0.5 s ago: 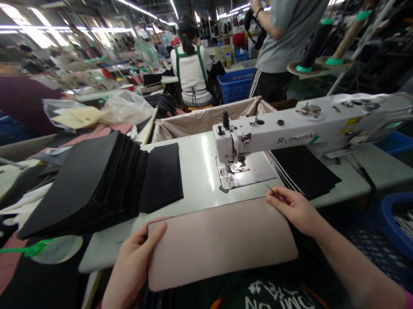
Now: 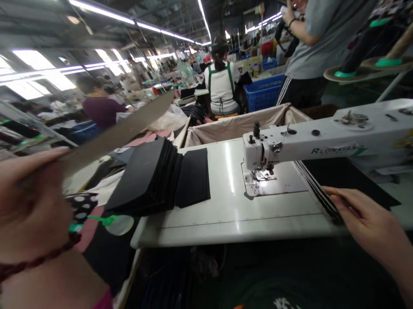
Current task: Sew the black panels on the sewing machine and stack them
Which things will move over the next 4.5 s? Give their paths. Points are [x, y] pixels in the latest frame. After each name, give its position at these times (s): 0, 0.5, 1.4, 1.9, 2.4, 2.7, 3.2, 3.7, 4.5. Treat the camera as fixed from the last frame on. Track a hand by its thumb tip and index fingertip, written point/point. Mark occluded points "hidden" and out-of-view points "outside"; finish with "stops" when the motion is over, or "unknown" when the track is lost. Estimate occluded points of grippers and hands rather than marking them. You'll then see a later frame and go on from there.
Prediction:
black rectangular panel: [185, 201] [138, 169] [156, 155] stops
black rectangular panel: [348, 180] [348, 180] [275, 236] [251, 240] [249, 227] [249, 224] [249, 224] [249, 223] [248, 220]
small thread snips: [339, 199] [365, 214] [273, 251] [262, 192] stops
right hand: [332, 204]/[323, 190] [354, 216]/[344, 203] [267, 251]/[270, 254] [266, 193]/[257, 182] stops

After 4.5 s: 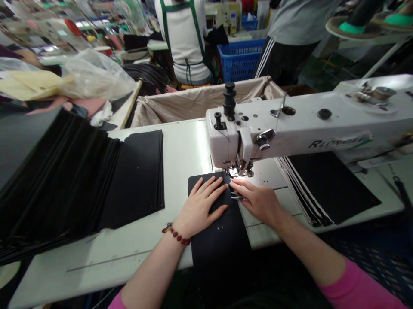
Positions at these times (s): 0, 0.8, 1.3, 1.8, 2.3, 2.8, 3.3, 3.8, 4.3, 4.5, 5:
black rectangular panel: [219, 227] [216, 209] [213, 193] [210, 175] [207, 163] [204, 151] [203, 148] [203, 148] [201, 149] [201, 149] [195, 197]

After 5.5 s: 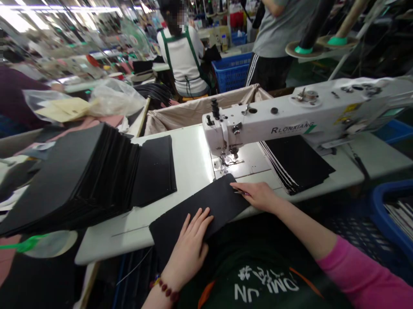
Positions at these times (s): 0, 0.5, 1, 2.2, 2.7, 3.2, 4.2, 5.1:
black rectangular panel: [199, 215] [198, 213] [200, 214] [213, 246] [132, 207] [58, 172] [75, 160] [75, 160]
black rectangular panel: [298, 161] [298, 161] [298, 161] [298, 161] [298, 161] [298, 161] [229, 225] [221, 214]
small thread snips: [240, 191] [273, 207] [253, 208] [260, 196] [284, 192] [306, 189] [229, 222] [231, 178]
left hand: [202, 239]/[215, 218] [251, 206]/[253, 207] [247, 206]/[247, 209] [149, 237]/[150, 237] unknown
right hand: [245, 194]/[232, 184] [268, 209]/[269, 208] [255, 209]/[259, 213] [251, 206]/[253, 204] [256, 196]/[253, 185] [304, 192]/[295, 181] [224, 226]/[222, 226] [234, 178]/[226, 169]

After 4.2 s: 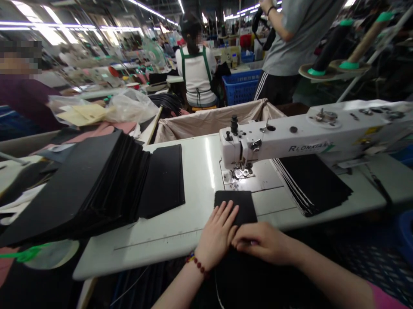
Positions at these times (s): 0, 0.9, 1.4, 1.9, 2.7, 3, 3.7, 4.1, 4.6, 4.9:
black rectangular panel: [239, 245] [229, 228] [229, 225] [228, 225] [228, 217] [226, 208] [221, 189] [218, 175] [215, 165] [214, 160]
small thread snips: [244, 244] [242, 193] stops
left hand: [235, 227]/[239, 209] [235, 202]/[236, 184] [235, 202]/[236, 184] [235, 200]/[236, 183] [232, 199]/[236, 185] [232, 199]/[236, 186] [230, 198]/[235, 187] [229, 196]/[235, 186] [228, 195]/[233, 184] [229, 193]/[230, 179]
right hand: [240, 249]/[236, 247] [246, 193]/[237, 182] stops

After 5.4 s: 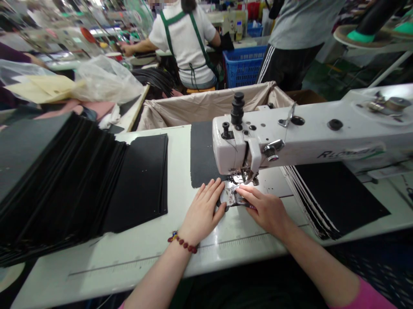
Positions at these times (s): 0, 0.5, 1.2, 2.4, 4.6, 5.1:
black rectangular panel: [207, 153] [205, 173] [200, 207] [195, 235] hidden [37, 163]
small thread snips: [243, 204] [244, 202] [247, 203] [279, 261] [359, 261] [356, 242]
right hand: [248, 205]/[237, 189] [250, 205]/[238, 190] [251, 205]/[241, 192] [281, 269]/[285, 268] [341, 261]/[324, 233] [348, 246]/[338, 217]

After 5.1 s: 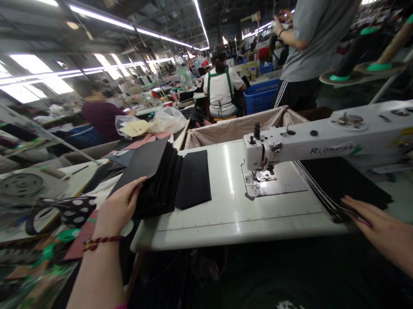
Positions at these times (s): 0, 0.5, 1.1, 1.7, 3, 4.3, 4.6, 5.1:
black rectangular panel: [343, 182] [342, 180] [248, 233] [252, 220] [252, 217] [251, 212] [249, 207] [246, 197]
small thread snips: [358, 216] [345, 214] [265, 202] [264, 194] stops
left hand: [144, 189]/[145, 179] [173, 194]/[168, 178] [257, 227]/[260, 209] [260, 202]/[259, 186] [259, 201]/[259, 184] [256, 198]/[258, 184] stops
right hand: [352, 219]/[342, 199] [345, 221]/[331, 208] [263, 205]/[256, 197] [268, 194]/[259, 183] stops

